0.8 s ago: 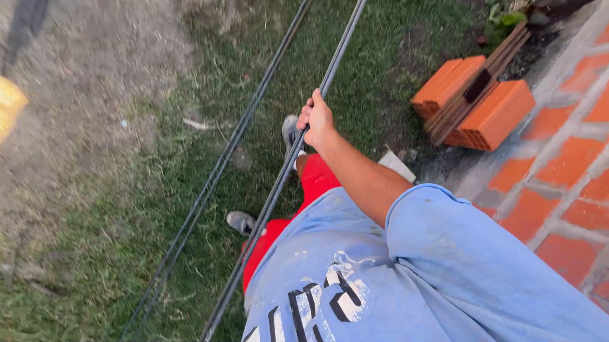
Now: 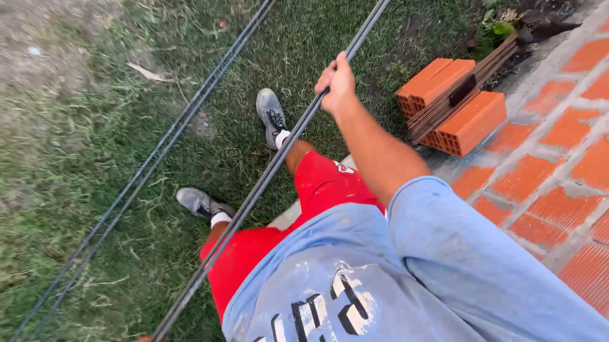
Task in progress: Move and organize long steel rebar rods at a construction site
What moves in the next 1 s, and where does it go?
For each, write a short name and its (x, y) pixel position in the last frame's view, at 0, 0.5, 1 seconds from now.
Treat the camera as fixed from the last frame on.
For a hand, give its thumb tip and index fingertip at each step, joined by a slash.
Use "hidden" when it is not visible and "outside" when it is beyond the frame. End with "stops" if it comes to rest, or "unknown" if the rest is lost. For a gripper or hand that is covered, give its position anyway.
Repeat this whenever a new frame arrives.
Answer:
bundle of long steel rebar rods: (276, 163) (235, 163) (189, 165)
right hand: (341, 52)/(331, 66) (293, 51)/(298, 56) (304, 139)/(298, 131)

